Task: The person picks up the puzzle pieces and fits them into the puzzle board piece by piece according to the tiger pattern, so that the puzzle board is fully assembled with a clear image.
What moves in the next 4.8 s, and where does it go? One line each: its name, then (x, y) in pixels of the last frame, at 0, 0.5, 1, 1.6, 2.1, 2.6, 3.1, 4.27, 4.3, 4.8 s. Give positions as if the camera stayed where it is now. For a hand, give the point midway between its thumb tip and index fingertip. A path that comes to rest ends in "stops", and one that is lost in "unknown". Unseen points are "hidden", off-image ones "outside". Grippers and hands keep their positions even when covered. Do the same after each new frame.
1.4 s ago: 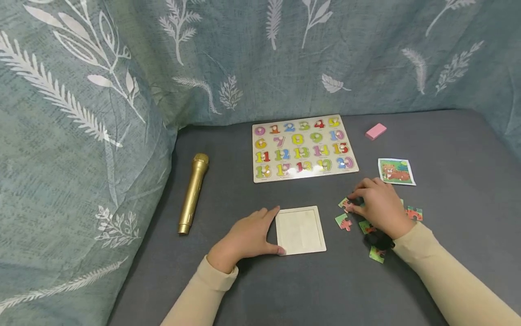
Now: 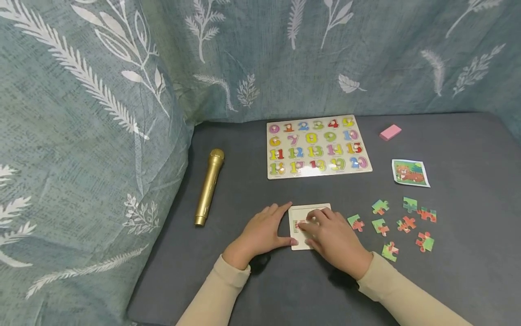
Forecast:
orange and green corner jigsaw piece: (356, 223) (354, 227) (322, 208) (325, 234) stops
green corner jigsaw piece with tiger ear: (381, 227) (381, 227) (381, 227) (381, 227) (381, 227) (381, 227) (379, 225) (298, 215) stops
right hand: (292, 228) (343, 224) (307, 205) (311, 227) (319, 240) (316, 240) (354, 226) (287, 210) (287, 211) (285, 218)

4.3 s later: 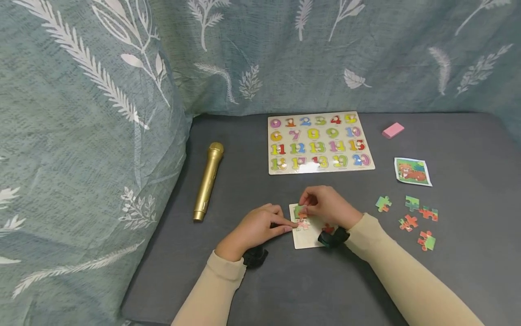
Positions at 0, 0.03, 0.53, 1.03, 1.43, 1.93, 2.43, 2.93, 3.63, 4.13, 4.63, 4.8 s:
green edge jigsaw piece: (383, 204) (383, 204) (383, 204) (383, 205) (377, 211) (338, 200) (313, 201) (309, 207) (306, 204) (313, 206) stops
left hand: (283, 226) (283, 226) (282, 226) (285, 225) (287, 226) (290, 233) (291, 228) (291, 227) (292, 221) (293, 212) stops
right hand: (290, 207) (290, 208) (287, 215) (360, 201) (359, 210) (327, 199) (302, 201) (298, 206) (297, 212) (340, 200) (383, 212) (386, 216)

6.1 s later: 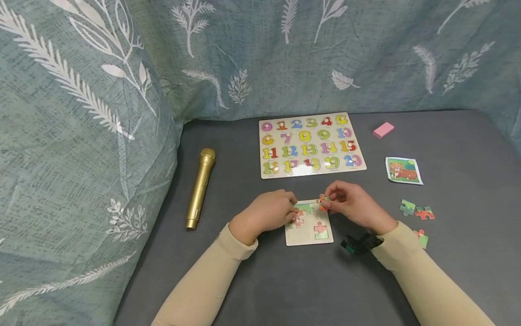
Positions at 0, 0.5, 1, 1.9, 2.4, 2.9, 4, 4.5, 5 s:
orange center jigsaw piece: (324, 202) (313, 215) (307, 219) stops
light green corner jigsaw piece: hidden hidden hidden (384, 249) (332, 212) (324, 200) (299, 229) (298, 234) (297, 234)
right hand: (311, 200) (299, 208) (295, 220) (357, 249) (319, 207) (314, 195) (285, 231) (287, 237) (286, 240)

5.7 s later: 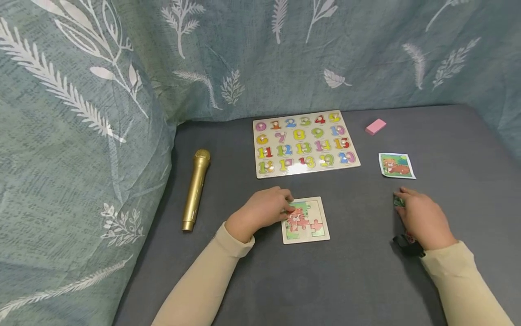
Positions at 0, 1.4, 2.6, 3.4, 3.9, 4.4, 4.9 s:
orange and green edge jigsaw piece: (412, 232) (412, 232) (413, 230) (364, 215) (321, 206) (303, 228) (303, 231)

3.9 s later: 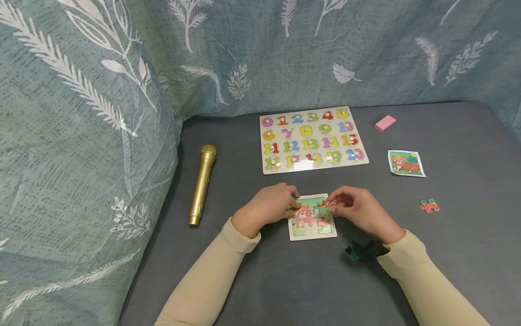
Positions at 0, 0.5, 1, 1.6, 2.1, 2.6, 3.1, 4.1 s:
orange and green edge jigsaw piece: (329, 204) (311, 225) stops
left hand: (287, 210) (287, 210) (288, 210) (288, 210) (288, 210) (288, 210) (290, 213) (297, 218)
right hand: (315, 206) (298, 224) (297, 237) (299, 239) (313, 238) (311, 235) (310, 234) (316, 233)

